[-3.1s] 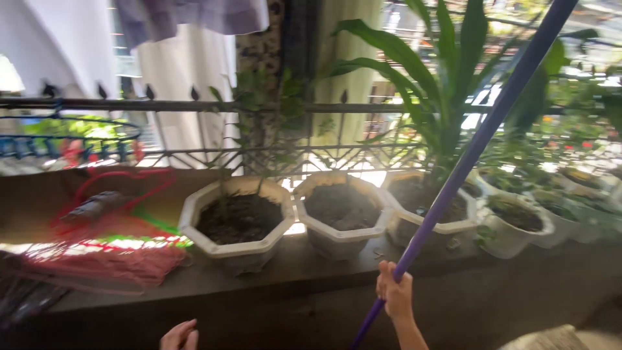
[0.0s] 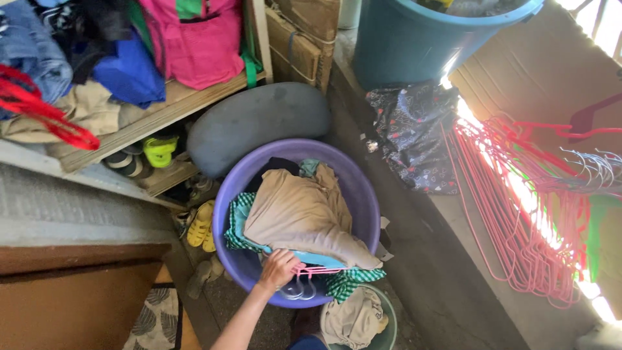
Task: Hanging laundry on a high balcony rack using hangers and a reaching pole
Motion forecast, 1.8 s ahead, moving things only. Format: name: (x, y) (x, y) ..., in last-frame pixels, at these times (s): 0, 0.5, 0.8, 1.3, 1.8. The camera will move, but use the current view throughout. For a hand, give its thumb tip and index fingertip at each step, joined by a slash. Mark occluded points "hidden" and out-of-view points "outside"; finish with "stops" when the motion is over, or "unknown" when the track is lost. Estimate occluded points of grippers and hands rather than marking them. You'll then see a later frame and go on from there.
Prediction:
green gingham top on pink hanger: (292, 261) (303, 253) (335, 267) (391, 321) (370, 291)
teal T-shirt on pink hanger: (313, 259) (325, 237) (371, 240) (463, 297) (457, 280)
beige T-shirt on hanger: (303, 216) (335, 209) (444, 286) outside (561, 332)
left hand: (302, 262)/(298, 263) (327, 225)/(317, 222) (370, 205)/(360, 199) (500, 240)/(483, 235) (459, 201)/(455, 213)

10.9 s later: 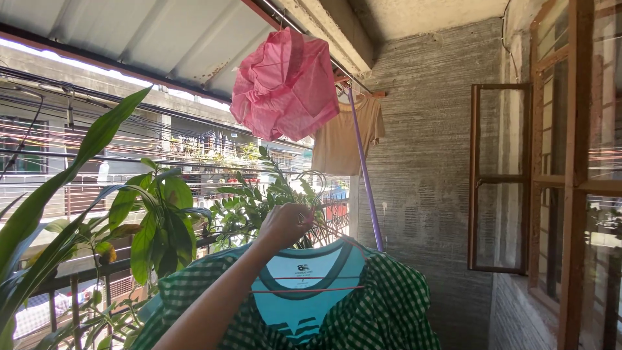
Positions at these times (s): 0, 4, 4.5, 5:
purple reaching pole: (366, 177) hidden hidden (386, 290)
green gingham top on pink hanger: (301, 326) outside outside outside
teal T-shirt on pink hanger: (296, 292) (359, 308) (374, 309) (404, 316)
beige T-shirt on hanger: (346, 134) (298, 142) stops
left hand: (311, 223)/(314, 221) (352, 260)/(341, 243) (356, 265)/(342, 247) (360, 257)/(346, 240)

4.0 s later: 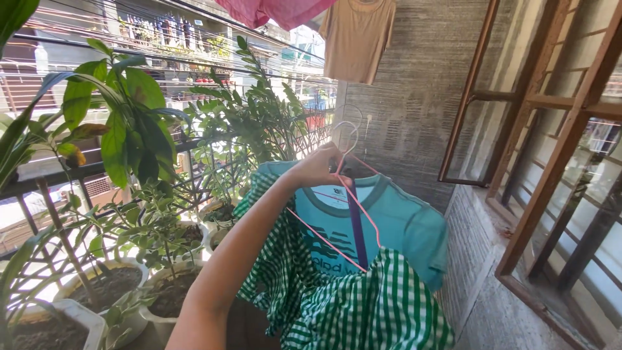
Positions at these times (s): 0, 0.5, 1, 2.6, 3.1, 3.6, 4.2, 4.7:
purple reaching pole: hidden hidden (375, 212) hidden hidden hidden (389, 132) (376, 106)
green gingham top on pink hanger: (335, 301) (347, 304) (338, 305) (372, 268) (415, 277) (353, 287) (274, 265) (286, 242)
teal T-shirt on pink hanger: (355, 233) (371, 236) (390, 235) hidden hidden hidden (374, 22) (365, 19)
left hand: (352, 187)/(339, 168) (357, 193)/(340, 172) (364, 186)/(348, 167) (421, 106)/(419, 113) (415, 111)/(404, 125) (342, 180)/(326, 189) (238, 207)/(244, 217) (220, 212)/(231, 222)

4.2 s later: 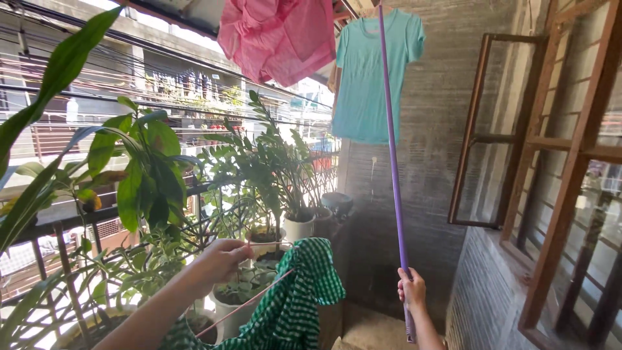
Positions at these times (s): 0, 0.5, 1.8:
purple reaching pole: (395, 175) (380, 150) (367, 133)
green gingham top on pink hanger: (282, 311) (294, 286) (289, 276)
teal T-shirt on pink hanger: (374, 78) (366, 76) (359, 94)
left hand: (248, 249)/(253, 260) (230, 254)/(240, 264) (218, 273)/(229, 281)
right hand: (398, 267)/(398, 273) (383, 213)/(381, 216) (369, 173)/(370, 170)

